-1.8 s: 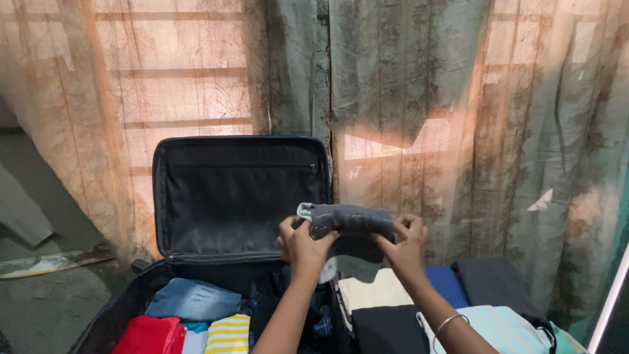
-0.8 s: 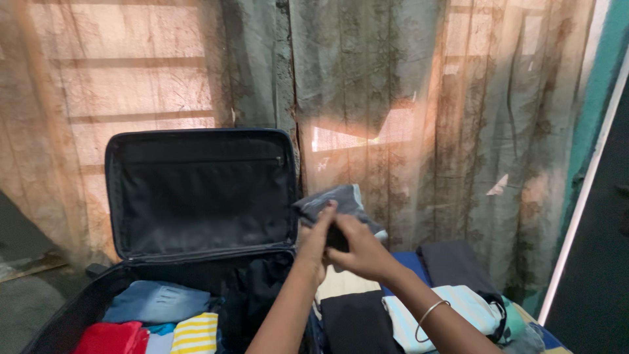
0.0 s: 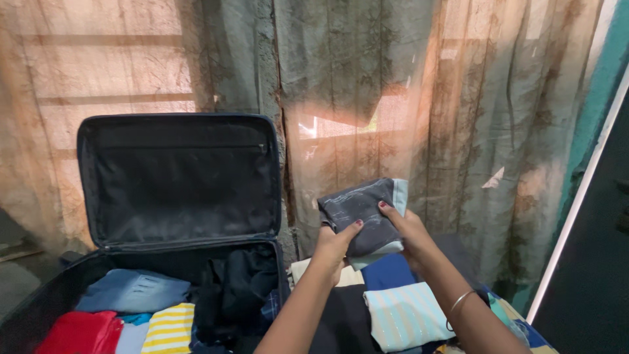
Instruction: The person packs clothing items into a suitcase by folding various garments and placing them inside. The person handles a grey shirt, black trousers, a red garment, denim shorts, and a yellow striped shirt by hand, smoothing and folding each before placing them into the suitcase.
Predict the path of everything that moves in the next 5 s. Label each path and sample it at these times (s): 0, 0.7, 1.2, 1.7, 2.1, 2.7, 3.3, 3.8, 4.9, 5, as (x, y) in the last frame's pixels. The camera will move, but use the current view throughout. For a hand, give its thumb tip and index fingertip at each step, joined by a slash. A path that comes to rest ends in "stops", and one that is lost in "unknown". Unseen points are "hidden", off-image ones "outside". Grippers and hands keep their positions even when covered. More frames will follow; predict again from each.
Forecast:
grey garment with white band: (362, 218) (340, 263) (329, 266) (326, 263) (321, 262) (343, 274) stops
black trousers with white side stripes: hidden outside outside outside outside outside outside outside (195, 275) (220, 274)
left hand: (360, 224)/(347, 217) (333, 267)/(299, 258) (330, 277)/(317, 261) (329, 279)/(320, 260) (329, 284)/(320, 266) (278, 257)/(278, 258) (110, 339)/(119, 332) (117, 352)/(122, 342) (161, 257)/(130, 227) (211, 274)/(186, 236)
right hand: (381, 203)/(372, 207) (357, 264)/(370, 241) (337, 264)/(341, 246) (330, 268)/(331, 250) (329, 273)/(330, 253) (300, 254)/(295, 257) (164, 320)/(162, 325) outside/(148, 351) (200, 230)/(211, 227) (203, 229)/(217, 219)

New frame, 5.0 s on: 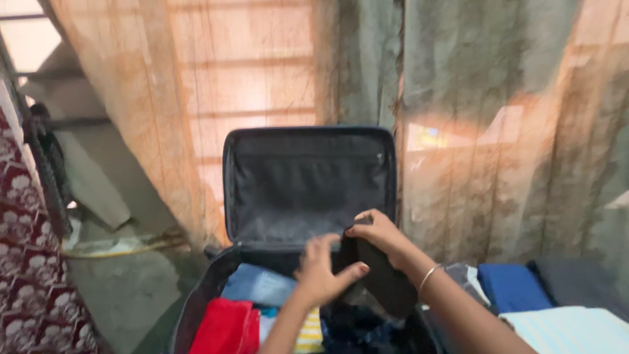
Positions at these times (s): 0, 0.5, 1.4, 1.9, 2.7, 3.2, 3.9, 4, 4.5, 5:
black trousers with white side stripes: (378, 270) (419, 265) (577, 228) (538, 251) (449, 276) (460, 274) (419, 260) (399, 261) (381, 250) (389, 246)
left hand: (362, 270)/(335, 234) (381, 224)/(398, 226) (483, 164)/(475, 158) (509, 163)/(468, 183) (417, 152)/(381, 164) (414, 176)/(383, 172) (389, 202)/(379, 218) (375, 202)/(374, 220) (353, 189)/(348, 190) (371, 198)/(355, 187)
right hand: (349, 229)/(356, 221) (427, 249)/(413, 233) (621, 150)/(606, 149) (538, 177)/(541, 171) (456, 237)/(438, 220) (455, 194)/(437, 208) (416, 223)/(416, 210) (414, 232)/(409, 216) (394, 234)/(385, 211) (410, 193)/(403, 187)

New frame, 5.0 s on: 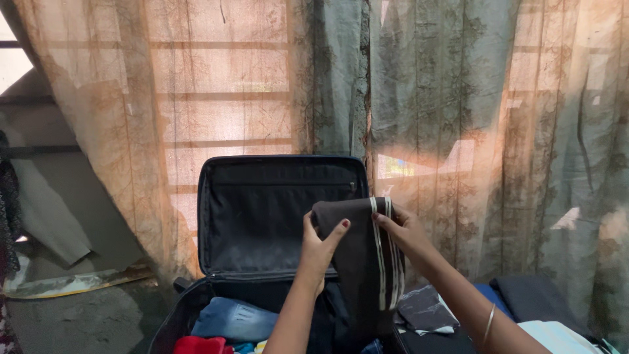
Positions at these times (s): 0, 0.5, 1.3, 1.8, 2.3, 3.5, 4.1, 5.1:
black trousers with white side stripes: (362, 264) (347, 269) (352, 243) (350, 247) (357, 264) (427, 261) (443, 312) (445, 327)
left hand: (344, 221)/(329, 213) (321, 229)/(323, 236) (325, 229)/(352, 247) (329, 234)/(328, 231) (351, 242)/(337, 247) (428, 231)/(420, 236) (445, 292)/(425, 291) (458, 320)/(442, 299)
right hand: (377, 217)/(371, 212) (375, 205)/(371, 209) (366, 226)/(359, 231) (360, 222)/(348, 238) (356, 217)/(353, 217) (455, 227)/(455, 228) (473, 284)/(477, 278) (459, 310)/(456, 290)

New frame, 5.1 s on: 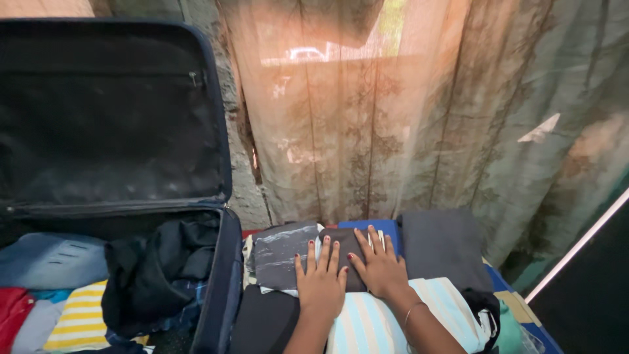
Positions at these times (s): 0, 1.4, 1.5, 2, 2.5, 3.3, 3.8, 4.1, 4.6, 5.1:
black trousers with white side stripes: (352, 258) (371, 254) stops
red garment: (12, 315) (12, 315) (12, 315) (0, 318) outside (41, 246) (151, 298) (208, 351) (231, 327) (206, 338)
left hand: (345, 270)/(334, 243) (45, 303)/(49, 301) (25, 310)/(29, 309) (23, 346)/(10, 317) (6, 320)/outside (20, 291)/(27, 277) (113, 220)/(123, 226) (209, 263)/(213, 246) (193, 257)/(189, 232) (153, 180)/(177, 174)
right hand: (350, 258)/(357, 229) (97, 282)/(97, 289) (87, 290)/(89, 297) (50, 339)/(60, 317) outside/(9, 312) outside (191, 224)/(188, 150) (211, 293)/(208, 233) (231, 284)/(209, 198) (143, 282)/(154, 185)

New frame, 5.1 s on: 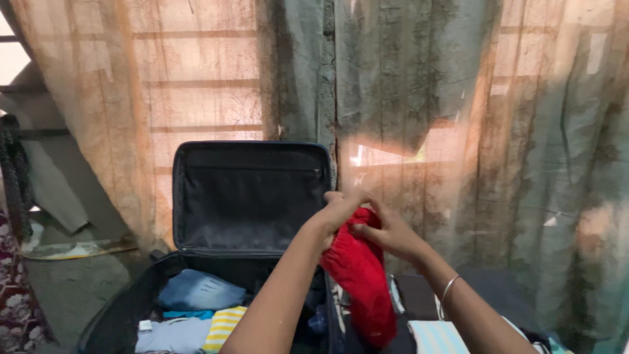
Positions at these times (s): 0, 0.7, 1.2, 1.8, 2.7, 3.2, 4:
red garment: (362, 273) (337, 251) (333, 265) (327, 259) (325, 251) (332, 255) (312, 237)
left hand: (359, 197)/(348, 204) (325, 218)/(333, 212) (324, 229)/(300, 207) (319, 236)/(314, 225) (314, 222)/(314, 220) (315, 223)/(298, 223) (298, 225)/(300, 215)
right hand: (356, 230)/(356, 201) (353, 188)/(346, 199) (350, 211)/(365, 194) (356, 228)/(353, 219) (374, 208)/(363, 213) (351, 233)/(348, 227) (331, 212)/(333, 216)

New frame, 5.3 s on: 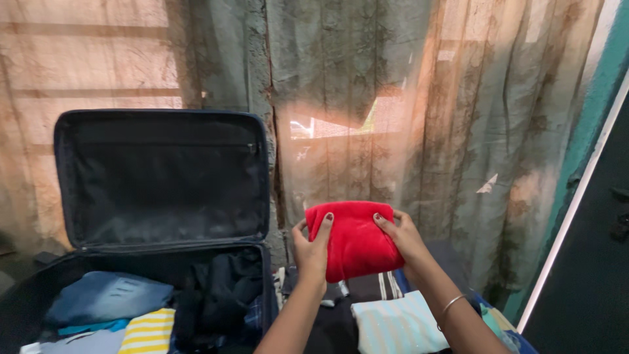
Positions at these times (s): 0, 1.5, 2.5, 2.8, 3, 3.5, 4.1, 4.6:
red garment: (354, 240) (416, 263) (410, 265) (418, 261) (426, 264) stops
left hand: (328, 217)/(315, 217) (410, 258)/(388, 240) (398, 272)/(389, 251) (375, 252)/(365, 248) (354, 235)/(352, 237) (265, 235)/(262, 238) (179, 292)/(180, 293) (197, 307)/(172, 267)
right hand: (376, 214)/(377, 214) (429, 255)/(428, 255) (403, 262)/(405, 244) (400, 244)/(405, 240) (381, 230)/(377, 232) (300, 235)/(299, 247) (208, 276)/(224, 269) (203, 243)/(216, 250)

